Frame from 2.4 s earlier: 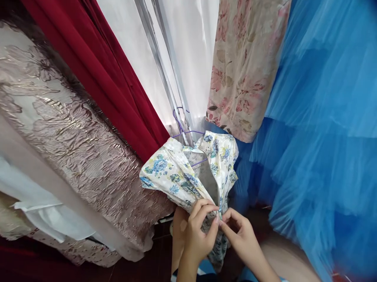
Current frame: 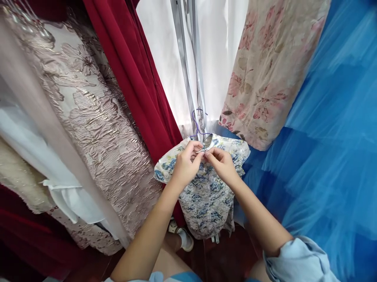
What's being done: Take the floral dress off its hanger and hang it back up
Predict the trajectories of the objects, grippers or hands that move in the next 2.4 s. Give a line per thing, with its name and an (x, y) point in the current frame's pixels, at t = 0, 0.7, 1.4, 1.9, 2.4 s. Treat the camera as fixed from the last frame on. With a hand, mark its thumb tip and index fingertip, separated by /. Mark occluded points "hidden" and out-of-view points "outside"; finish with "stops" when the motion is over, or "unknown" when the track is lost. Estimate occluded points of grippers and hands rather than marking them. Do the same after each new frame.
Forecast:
white dress with blue floral print: (204, 186) (202, 178) (215, 191) (224, 222) (209, 193)
left hand: (203, 154)/(203, 149) (153, 156)/(146, 159) (188, 181)/(184, 183) (219, 205)/(221, 204) (160, 186)/(160, 183)
right hand: (206, 152)/(206, 160) (220, 188)/(223, 192) (225, 215)/(224, 211) (224, 185)/(221, 186) (227, 151)/(228, 155)

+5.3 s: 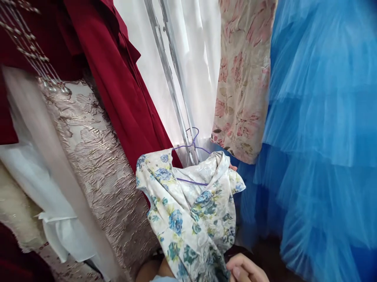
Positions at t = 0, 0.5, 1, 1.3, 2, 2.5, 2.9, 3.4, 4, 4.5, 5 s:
white dress with blue floral print: hidden hidden (200, 211) (197, 209) (202, 204) (200, 202) (202, 198) (204, 193) (213, 213) (232, 228) (218, 232)

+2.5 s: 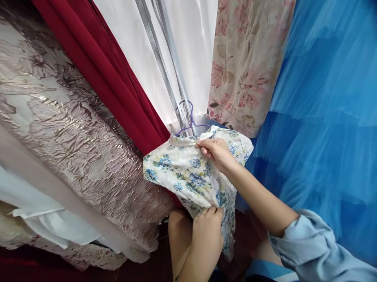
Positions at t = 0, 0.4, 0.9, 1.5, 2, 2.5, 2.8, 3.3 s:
white dress with blue floral print: (201, 180) (204, 176) (206, 171) (214, 188) (236, 201) (221, 205) (202, 200) (197, 188)
left hand: (214, 226)/(224, 219) (207, 190)/(208, 188) (174, 134)/(175, 135) (182, 169)/(184, 169) (218, 194)/(227, 179) (181, 197)/(183, 195) (146, 178)/(150, 180) (165, 149)/(169, 142)
right hand: (198, 141)/(198, 148) (203, 143)/(202, 149) (201, 161)/(203, 165) (219, 198)/(217, 196) (221, 196)/(221, 193) (229, 159)/(229, 159) (213, 151)/(210, 150) (214, 163)/(206, 162)

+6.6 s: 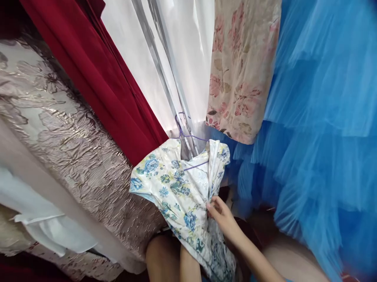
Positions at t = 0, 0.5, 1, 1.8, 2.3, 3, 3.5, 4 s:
white dress with blue floral print: (190, 196) (185, 196) (192, 191) (195, 182) (192, 184) (196, 186) (192, 176) (212, 210)
right hand: (207, 205)/(209, 206) (205, 212)/(209, 226) (217, 211)/(220, 218) (215, 218)/(217, 225) (203, 180)/(206, 187) (195, 157)/(195, 161) (210, 183)/(214, 188) (204, 212)/(199, 199)

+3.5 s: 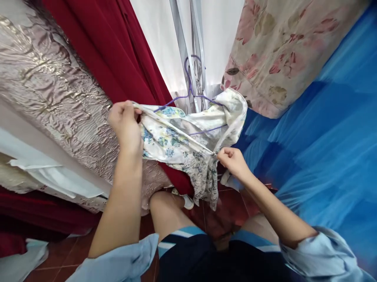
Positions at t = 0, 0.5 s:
white dress with blue floral print: (197, 145) (214, 182)
left hand: (132, 104)/(135, 110) (198, 154)/(198, 158)
right hand: (217, 155)/(221, 160) (206, 182)/(201, 169)

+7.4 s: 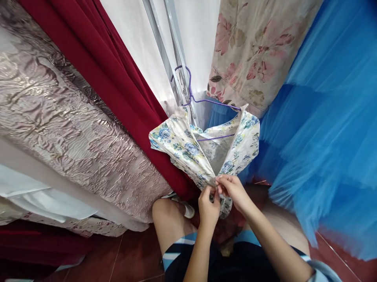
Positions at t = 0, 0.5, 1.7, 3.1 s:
left hand: (216, 193)/(218, 195) (218, 186)/(221, 187) (229, 210)/(228, 212) (232, 219)/(232, 220)
right hand: (216, 177)/(217, 184) (210, 134)/(208, 141) (197, 133)/(198, 134) (204, 118)/(201, 118)

